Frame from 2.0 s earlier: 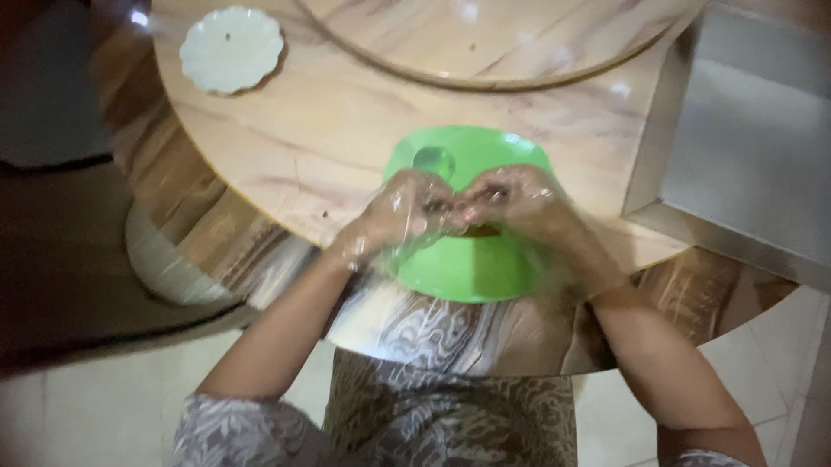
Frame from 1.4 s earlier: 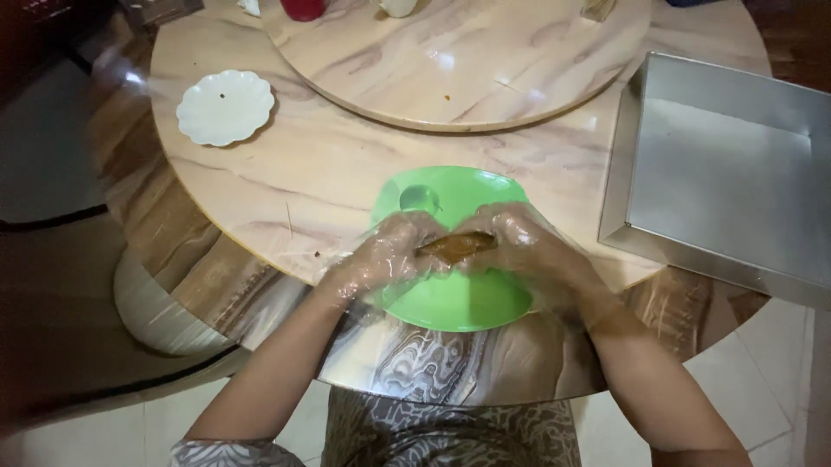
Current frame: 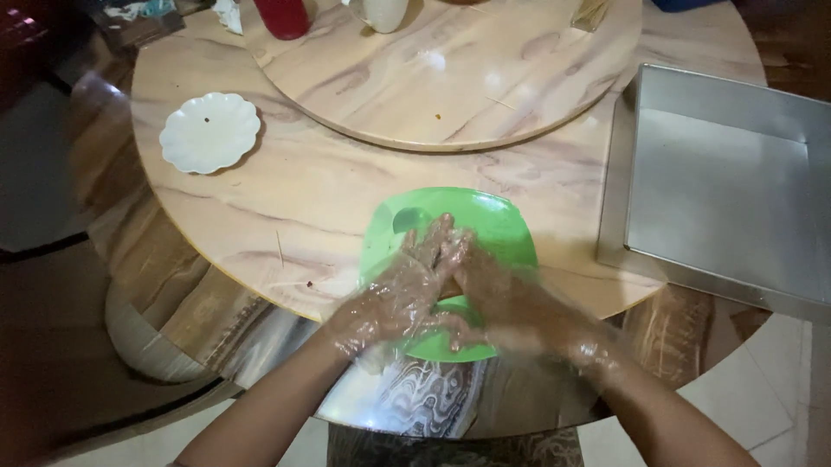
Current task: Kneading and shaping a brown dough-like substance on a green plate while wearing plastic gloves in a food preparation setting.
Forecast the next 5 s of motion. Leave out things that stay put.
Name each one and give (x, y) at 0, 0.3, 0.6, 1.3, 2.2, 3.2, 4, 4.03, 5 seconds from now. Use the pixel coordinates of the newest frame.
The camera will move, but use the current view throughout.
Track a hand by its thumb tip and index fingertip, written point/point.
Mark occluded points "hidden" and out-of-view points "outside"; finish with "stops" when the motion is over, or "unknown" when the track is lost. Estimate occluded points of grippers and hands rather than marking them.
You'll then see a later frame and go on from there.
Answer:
left hand: (474, 336)/(474, 235) (454, 288)/(436, 207) (423, 276)/(434, 202) (423, 312)/(442, 272) (448, 321)/(451, 274) (442, 269)/(444, 257) (424, 267)/(430, 262) (425, 267)/(431, 261) (440, 274)/(442, 243)
right hand: (440, 353)/(432, 262) (440, 357)/(451, 260) (441, 365)/(444, 301) (466, 299)/(465, 253) (453, 304)/(457, 265) (455, 267)/(455, 259) (426, 289)/(431, 264) (429, 284)/(434, 261) (461, 270)/(463, 263)

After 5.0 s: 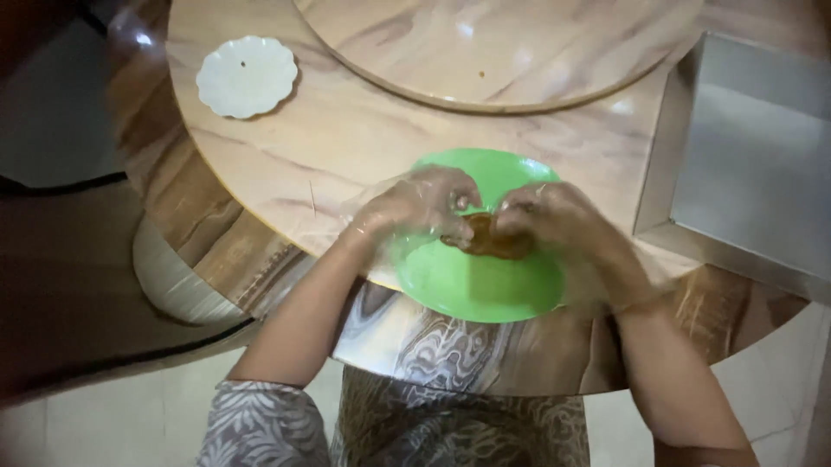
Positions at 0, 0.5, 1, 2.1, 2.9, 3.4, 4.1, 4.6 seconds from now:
left hand: (473, 236)/(477, 206) (481, 246)/(484, 217) (468, 237)/(479, 210) (460, 221)/(458, 216) (471, 237)/(475, 206) (473, 249)/(482, 215) (466, 251)/(471, 215) (470, 256)/(478, 214)
right hand: (494, 233)/(496, 228) (501, 233)/(504, 226) (503, 253)/(500, 236) (507, 222)/(507, 217) (497, 251)/(498, 230) (480, 261)/(487, 231) (487, 266)/(477, 223) (484, 258)/(478, 214)

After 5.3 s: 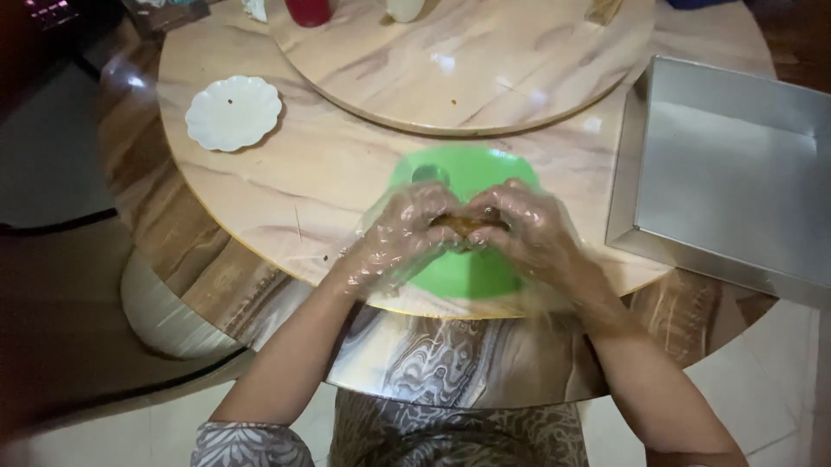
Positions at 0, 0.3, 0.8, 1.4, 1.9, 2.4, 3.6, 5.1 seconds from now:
left hand: (466, 233)/(465, 229) (462, 217)/(457, 215) (449, 245)/(457, 228) (445, 221)/(440, 202) (456, 218)/(444, 208) (442, 229)/(443, 208) (450, 228)/(447, 213) (457, 252)/(455, 207)
right hand: (468, 230)/(469, 210) (464, 247)/(464, 206) (487, 213)/(480, 204) (469, 217)/(473, 200) (459, 207)/(466, 203) (462, 245)/(460, 205) (463, 223)/(464, 210) (476, 238)/(467, 204)

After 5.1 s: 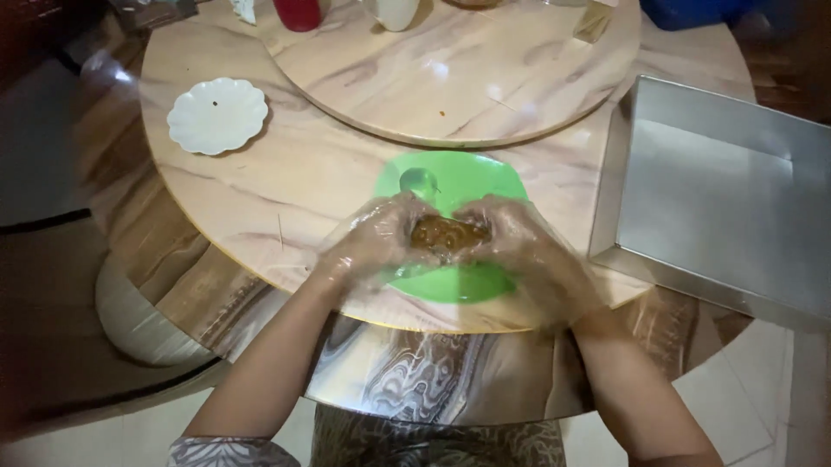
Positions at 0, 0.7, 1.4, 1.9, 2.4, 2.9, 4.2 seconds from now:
brown dough lump: (447, 236) (451, 243) (436, 228) (442, 241) (448, 244) (435, 244) (432, 252)
left hand: (440, 271)/(440, 224) (440, 269)/(446, 235) (442, 239)/(444, 209) (440, 255)/(443, 225) (417, 240)/(430, 230) (408, 223)/(421, 217) (393, 212)/(391, 180)
right hand: (459, 257)/(451, 222) (449, 265)/(448, 244) (456, 259)/(445, 246) (465, 239)/(456, 234) (473, 243)/(470, 237) (462, 245)/(446, 253) (432, 279)/(419, 228)

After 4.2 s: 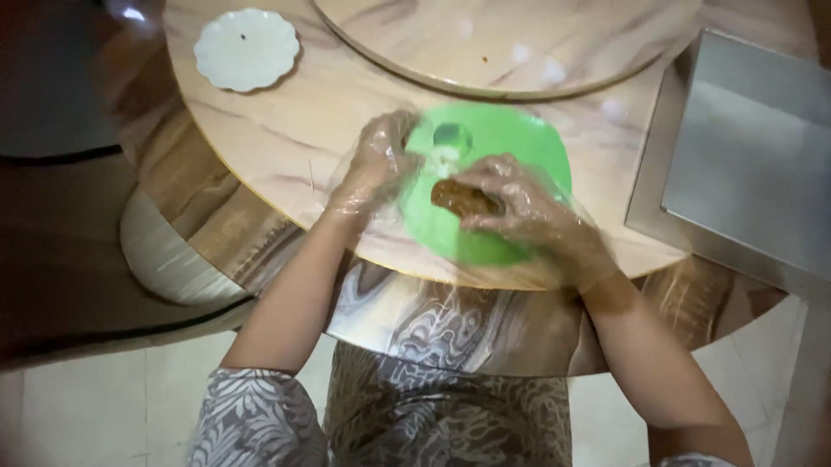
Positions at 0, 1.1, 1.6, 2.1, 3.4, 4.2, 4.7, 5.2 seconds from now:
brown dough lump: (465, 200) (458, 210) (487, 216) (489, 219) (489, 208) (487, 191) (478, 167) (476, 182)
green plastic plate: (486, 183) (471, 214) stops
left hand: (425, 158)/(424, 125) (403, 190)/(403, 160) (461, 226)/(475, 195) (463, 237)/(476, 208) (483, 242)/(503, 187) (478, 216)/(472, 185) (494, 192)/(494, 126) (486, 231)/(472, 122)
right hand: (463, 228)/(452, 175) (470, 218)/(468, 222) (564, 136)/(613, 71) (564, 183)/(551, 142) (473, 258)/(455, 169) (474, 215)/(459, 186) (477, 210)/(482, 156) (482, 203)/(495, 148)

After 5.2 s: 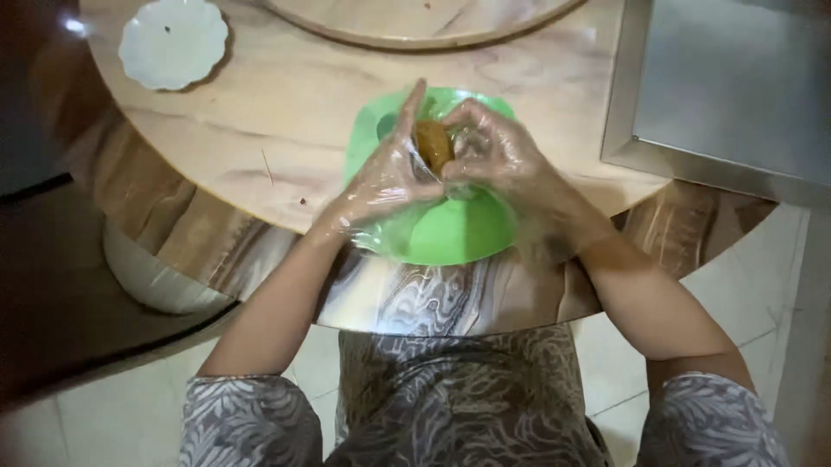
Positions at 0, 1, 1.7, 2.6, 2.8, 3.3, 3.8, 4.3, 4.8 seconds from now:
brown dough lump: (432, 148) (434, 166) (438, 174) (430, 168) (419, 171) (413, 174) (419, 164) (430, 171) (449, 157)
left hand: (454, 197)/(419, 84) (429, 205)/(442, 158) (443, 199)/(434, 176) (427, 194)/(431, 162) (419, 191)/(430, 163) (420, 199)/(430, 170) (435, 194)/(439, 151) (436, 191)/(434, 176) (436, 160)/(428, 164)
right hand: (440, 169)/(445, 107) (439, 188)/(429, 146) (455, 147)/(443, 130) (438, 178)/(430, 143) (431, 201)/(427, 157) (441, 199)/(444, 173) (429, 163)/(428, 157) (459, 193)/(437, 190) (445, 165)/(430, 145)

